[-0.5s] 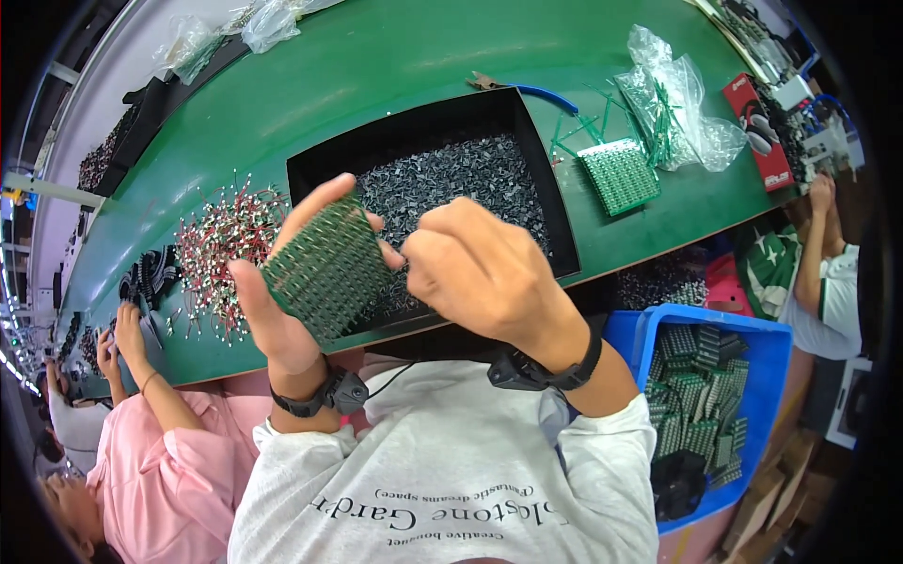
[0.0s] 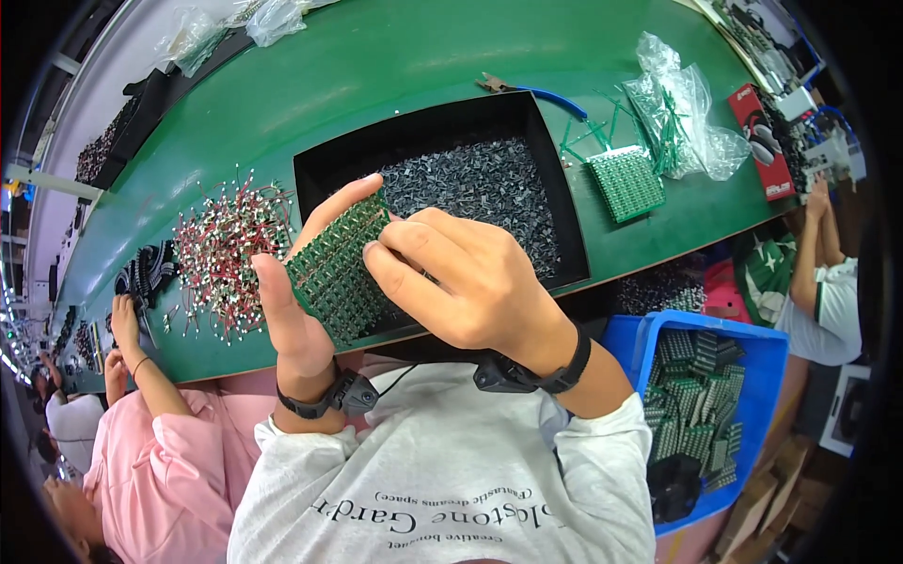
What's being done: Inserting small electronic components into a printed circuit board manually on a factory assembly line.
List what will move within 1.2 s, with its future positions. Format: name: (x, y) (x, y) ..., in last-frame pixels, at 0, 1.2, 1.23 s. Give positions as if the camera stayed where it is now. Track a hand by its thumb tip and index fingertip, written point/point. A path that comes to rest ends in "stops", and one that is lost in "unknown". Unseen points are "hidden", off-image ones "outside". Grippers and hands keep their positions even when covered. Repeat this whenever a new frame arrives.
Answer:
right hand: (395, 281)/(380, 251) (397, 291)/(393, 270) (404, 275)/(403, 258)

